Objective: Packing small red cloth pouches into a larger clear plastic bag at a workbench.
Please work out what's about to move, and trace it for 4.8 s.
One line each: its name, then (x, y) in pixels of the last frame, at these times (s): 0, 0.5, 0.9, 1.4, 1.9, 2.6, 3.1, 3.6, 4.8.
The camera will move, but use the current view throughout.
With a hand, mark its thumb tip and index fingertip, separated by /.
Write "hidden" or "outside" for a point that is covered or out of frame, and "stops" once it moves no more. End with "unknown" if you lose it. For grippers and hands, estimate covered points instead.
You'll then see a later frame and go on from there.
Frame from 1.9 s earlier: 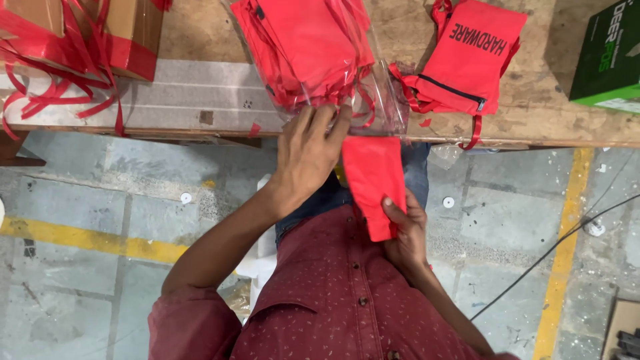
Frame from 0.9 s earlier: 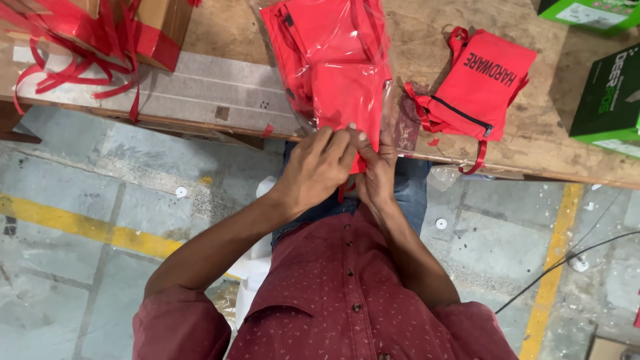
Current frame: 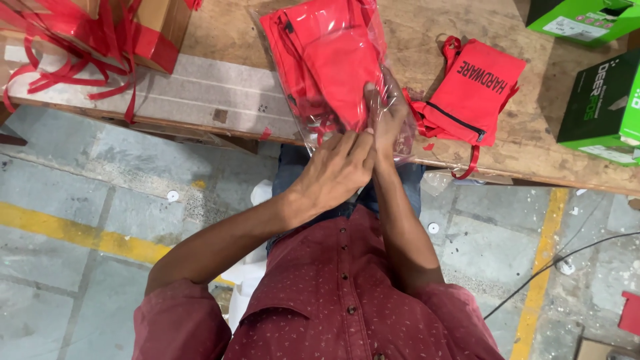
folded red cloth pouch: (343, 78) (347, 75) (343, 60) (342, 56) (344, 64) (355, 70) (362, 65) (357, 61) (360, 84)
clear plastic bag of red pouches: (332, 72) (329, 70) (327, 76) (324, 82) (327, 78) (337, 72) (339, 75) (338, 96) (348, 110)
left hand: (358, 161)/(361, 148) (357, 158)/(365, 134) (356, 163)/(359, 146) (359, 163)/(362, 145) (353, 163)/(360, 140) (354, 169)/(366, 144) (356, 172)/(368, 154) (379, 126)/(388, 91) (327, 182)/(311, 159)
right hand: (369, 85)/(382, 68) (374, 124)/(361, 111) (357, 91)/(358, 93) (349, 74)/(349, 78) (343, 129)/(347, 108) (361, 103)/(357, 106) (356, 103)/(361, 112) (393, 192)/(390, 186) (328, 133)/(324, 131)

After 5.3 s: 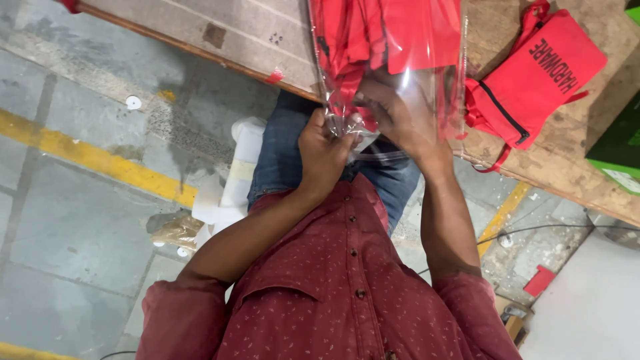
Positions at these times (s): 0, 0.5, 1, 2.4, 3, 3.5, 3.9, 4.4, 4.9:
folded red cloth pouch: (422, 33) (428, 39) (420, 39) (441, 39) (443, 43) (447, 45) (442, 59) (452, 62) (452, 62)
clear plastic bag of red pouches: (388, 65) (387, 65) (383, 67) (409, 70) (411, 74) (412, 75) (401, 86) (409, 97) (388, 84)
left hand: (358, 125)/(344, 116) (355, 122)/(349, 122) (355, 129)/(345, 127) (335, 169)/(341, 138) (332, 197)/(354, 151) (326, 181)/(349, 154) (336, 153)/(345, 160) (332, 144)/(343, 131) (326, 130)/(336, 131)
right hand: (364, 104)/(359, 88) (382, 148)/(379, 130) (401, 110)/(399, 79) (347, 167)/(344, 151) (340, 168)/(340, 153) (342, 176)/(347, 162) (394, 219)/(400, 210) (435, 263)/(430, 255) (468, 126)/(466, 109)

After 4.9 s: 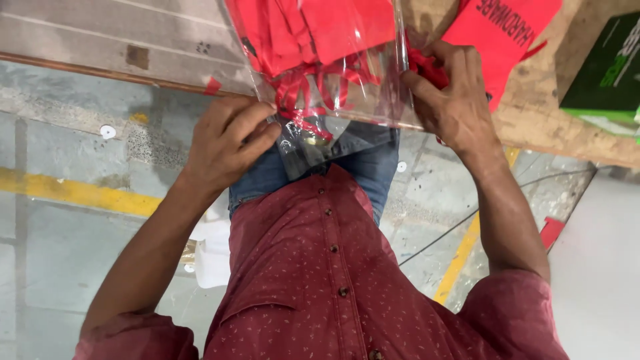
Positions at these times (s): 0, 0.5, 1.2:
folded red cloth pouch: (352, 25) (344, 34) (343, 42)
left hand: (269, 126)/(275, 124) (242, 124)/(227, 138) (245, 118)/(245, 132)
right hand: (421, 94)/(412, 76) (419, 97)/(412, 76) (395, 108)/(394, 112)

